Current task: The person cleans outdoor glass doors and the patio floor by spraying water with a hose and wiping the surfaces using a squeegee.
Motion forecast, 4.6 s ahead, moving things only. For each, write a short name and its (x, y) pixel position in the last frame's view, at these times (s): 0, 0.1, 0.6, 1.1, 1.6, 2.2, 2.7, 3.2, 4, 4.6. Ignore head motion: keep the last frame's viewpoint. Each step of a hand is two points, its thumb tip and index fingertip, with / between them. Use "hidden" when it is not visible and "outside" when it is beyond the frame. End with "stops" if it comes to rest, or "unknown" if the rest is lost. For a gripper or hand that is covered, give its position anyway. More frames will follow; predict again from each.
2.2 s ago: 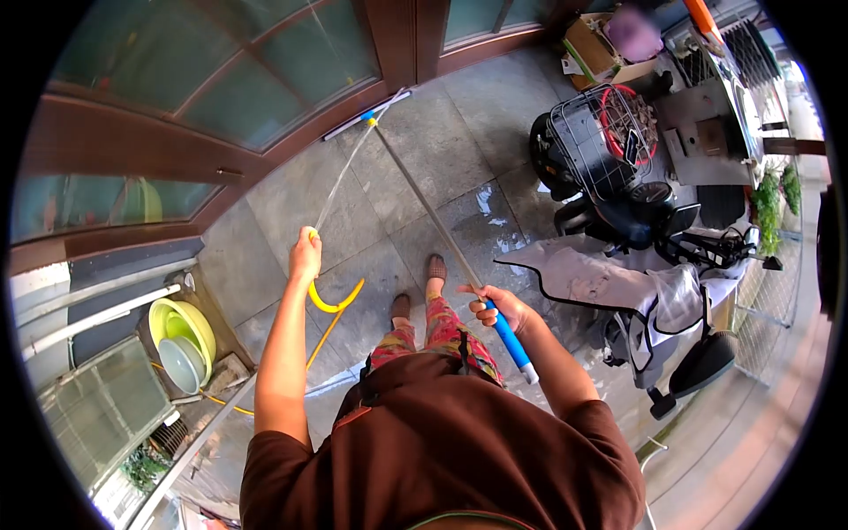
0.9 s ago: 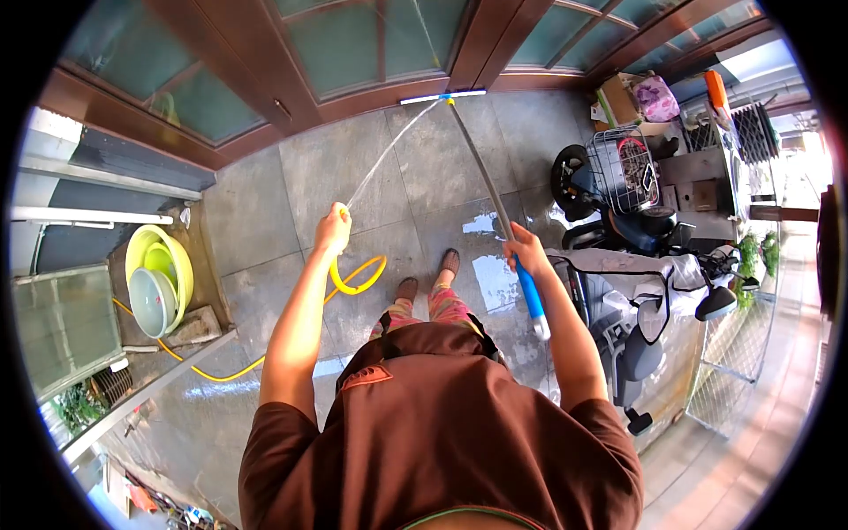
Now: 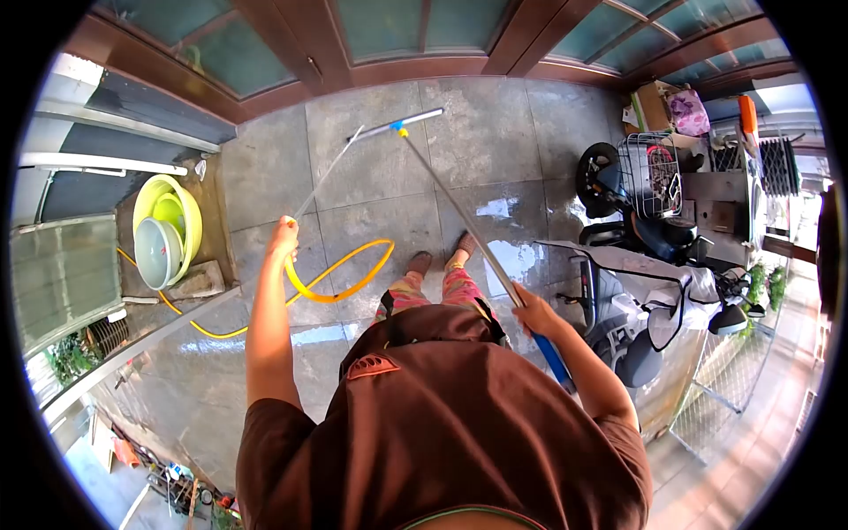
long-handled squeegee with blue grip: (466, 220) (457, 233) (397, 217) (487, 337) (375, 355) (348, 307) (472, 408) (417, 384) (454, 438) (478, 474)
yellow garden hose: (355, 289) (353, 294) (358, 319) (340, 381) (342, 394) (335, 396) (350, 396) (359, 401) (376, 431) (405, 439)
left hand: (294, 224)/(294, 227) (289, 233)/(289, 236) (280, 273)/(281, 274) (249, 350)/(250, 348) (248, 359)/(250, 358) (263, 354)/(265, 351) (334, 337)/(333, 333) (354, 348)/(353, 346) (377, 398)/(376, 394) (430, 411)/(428, 406)
right hand: (512, 310)/(513, 280) (514, 329)/(513, 298) (437, 278)/(439, 253) (543, 411)/(546, 393) (443, 380)/(430, 365) (417, 352)/(408, 332) (481, 491)/(492, 479) (439, 452)/(442, 438) (455, 496)/(461, 488) (467, 521)/(475, 514)

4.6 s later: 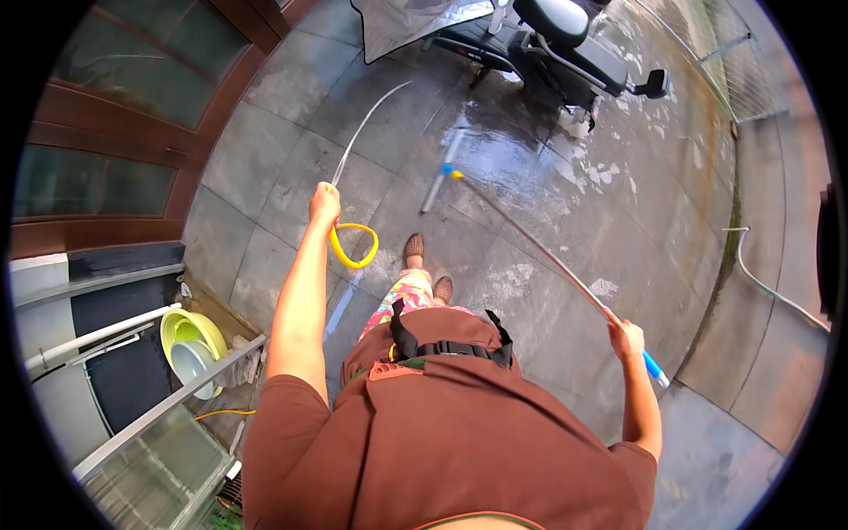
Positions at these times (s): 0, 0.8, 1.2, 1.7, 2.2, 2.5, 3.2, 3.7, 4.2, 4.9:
long-handled squeegee with blue grip: (539, 246) (345, 59) (436, 70) (527, 158) (559, 213) (564, 207) (518, 278) (492, 316) (599, 362) (412, 396)
yellow garden hose: (368, 258) (343, 183) (357, 177) (354, 189) (383, 237) (375, 253) (385, 293) (402, 346) (434, 385) (385, 413)
left hand: (331, 189)/(332, 191) (291, 143)/(294, 146) (324, 129)/(326, 131) (415, 151)/(409, 150) (461, 195)/(454, 193) (430, 229)/(425, 229) (371, 334)/(370, 333) (393, 422)/(394, 421) (443, 420)/(442, 420) (404, 502)/(404, 500)
right hand: (609, 326)/(605, 306) (386, 75)/(384, 74) (483, 115)/(478, 100) (582, 240)/(581, 221) (616, 290)/(613, 275) (615, 280)/(614, 265) (583, 343)/(579, 327) (559, 351)/(553, 337) (654, 410)/(652, 399) (460, 404)/(451, 393)

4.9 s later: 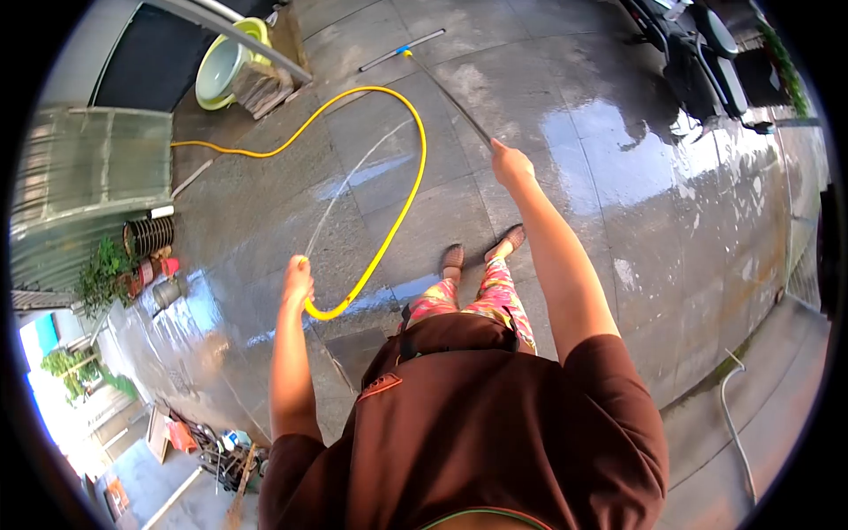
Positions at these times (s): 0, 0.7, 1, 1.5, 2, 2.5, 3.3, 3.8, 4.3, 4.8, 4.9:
long-handled squeegee with blue grip: (458, 103) (513, 205) (577, 312) (529, 302) (591, 371) (618, 390) (649, 311) (648, 393) (629, 407) (670, 392) (650, 399)
yellow garden hose: (409, 107) (366, 158) (387, 174) (426, 212) (437, 265) (522, 266) (559, 214) (638, 273) (666, 323) stops
left hand: (306, 261)/(308, 263) (345, 237)/(344, 238) (396, 229)/(394, 230) (458, 264)/(454, 260) (594, 309)/(580, 308) (638, 326)/(626, 324) (655, 271)/(651, 264) (693, 309)/(693, 300) (690, 317)/(690, 309) (693, 323)/(693, 318) (691, 323)/(691, 319)
right hand: (495, 158)/(494, 142) (573, 302)/(575, 279) (601, 411)/(609, 393) (552, 366)/(555, 348) (598, 445)/(606, 433) (607, 462)/(614, 452) (644, 387)/(651, 375) (607, 457)/(614, 452) (579, 466)/(586, 461) (632, 418)/(633, 417) (602, 435)/(604, 433)

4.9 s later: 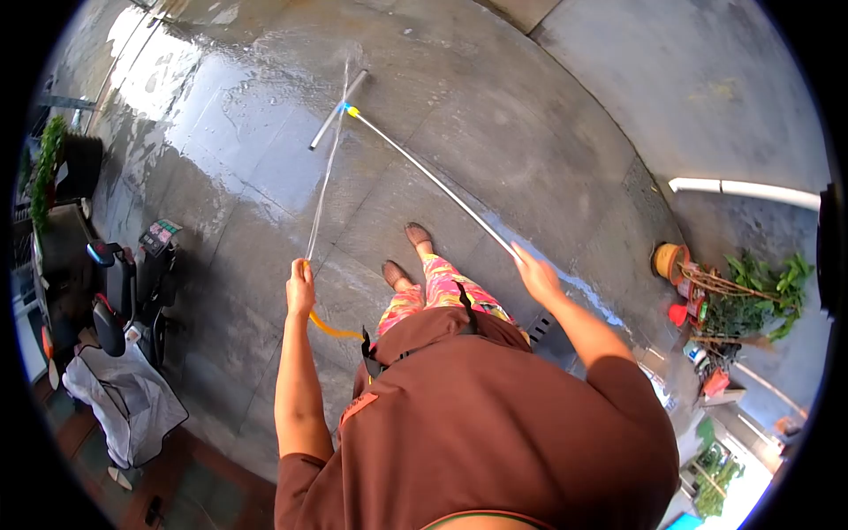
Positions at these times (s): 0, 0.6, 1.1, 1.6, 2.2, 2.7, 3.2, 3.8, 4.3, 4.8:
long-handled squeegee with blue grip: (437, 182) (516, 298) (530, 161) (600, 274) (611, 196) (608, 325) (595, 372) (592, 376) (630, 296) (639, 338)
yellow garden hose: (334, 333) (347, 311) (363, 337) (446, 285) (466, 263) (518, 290) (548, 315) (521, 322) (537, 308) (567, 314)
left hand: (309, 266)/(306, 262) (355, 241)/(353, 236) (352, 268)/(348, 267) (457, 217)/(452, 215) (483, 209)/(480, 206) (543, 243)/(539, 238) (579, 275)/(574, 270) (547, 267)/(540, 265) (558, 252)/(551, 247) (593, 267)/(588, 260)
right hand: (519, 266)/(516, 250) (549, 398)/(552, 383) (555, 222)/(555, 209) (620, 366)/(623, 351) (614, 269)/(618, 257) (598, 411)/(603, 402) (579, 445)/(585, 436) (585, 452)/(591, 443) (619, 366)/(624, 355) (628, 404)/(631, 396)

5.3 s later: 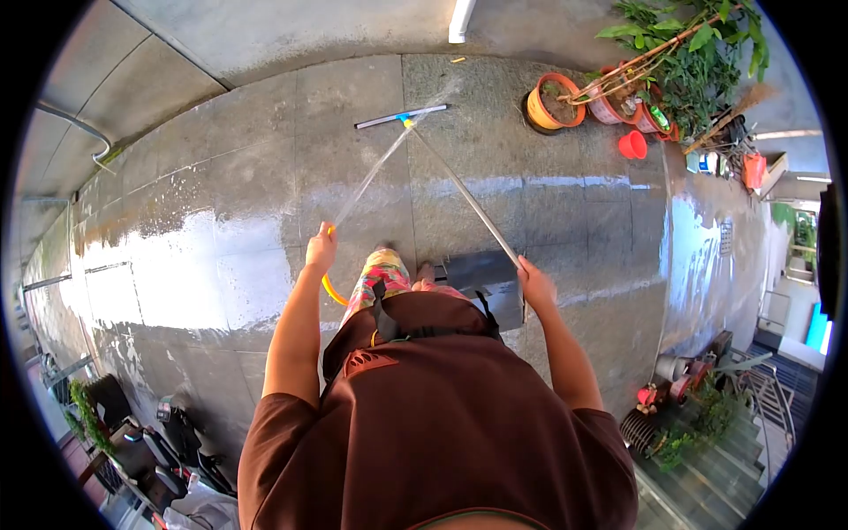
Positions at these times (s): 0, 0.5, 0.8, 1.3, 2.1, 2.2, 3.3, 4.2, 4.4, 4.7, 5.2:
long-handled squeegee with blue grip: (469, 197) (541, 158) (518, 95) (450, 94) (445, 109) (416, 97) (276, 117) (218, 138) (193, 187) (181, 219) (183, 250)
yellow garden hose: (333, 294) (335, 249) (336, 240) (345, 261) (371, 267) (360, 266) (272, 291) (259, 308) (254, 308) (250, 334) (273, 337)
left hand: (332, 231)/(329, 227) (341, 189)/(339, 186) (339, 181)/(337, 177) (321, 202)/(318, 203) (308, 219)/(305, 222) (303, 217)/(299, 220) (227, 254)/(228, 259) (221, 308)/(227, 313) (214, 296)/(219, 302) (213, 330)/(217, 335) (241, 355)/(246, 357)
right hand: (522, 274)/(524, 259) (586, 238)/(589, 224) (556, 153)/(560, 141) (527, 136)/(519, 118) (546, 138)/(530, 122) (513, 119)/(499, 104) (354, 78)/(346, 76) (256, 64)/(253, 73) (227, 142)/(223, 145) (211, 187)/(201, 187) (189, 201)/(193, 206)

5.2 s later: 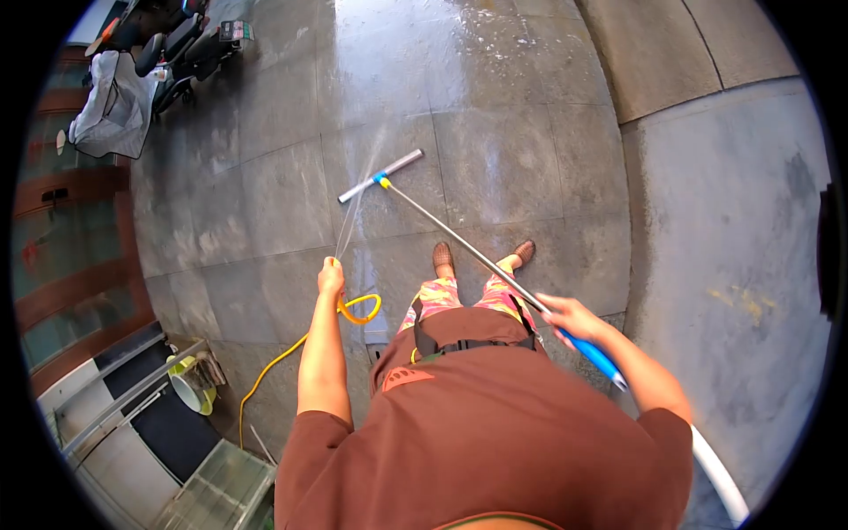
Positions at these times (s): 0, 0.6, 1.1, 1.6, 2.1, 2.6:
long-handled squeegee with blue grip: (478, 254) (506, 172) (542, 183) (541, 65) (619, 154) (563, 11)
yellow garden hose: (372, 313) (352, 281) (354, 245) (339, 205) (354, 178) (331, 172)
left hand: (338, 262)/(335, 261) (353, 208)/(349, 205) (384, 161)/(379, 158) (367, 107)/(361, 106) (393, 107)/(390, 105) (360, 99)/(357, 98)
right hand: (544, 316)/(535, 293) (538, 242)/(540, 220) (569, 270)/(572, 249) (569, 128)/(569, 119) (654, 261)/(658, 242) (589, 58)/(593, 50)

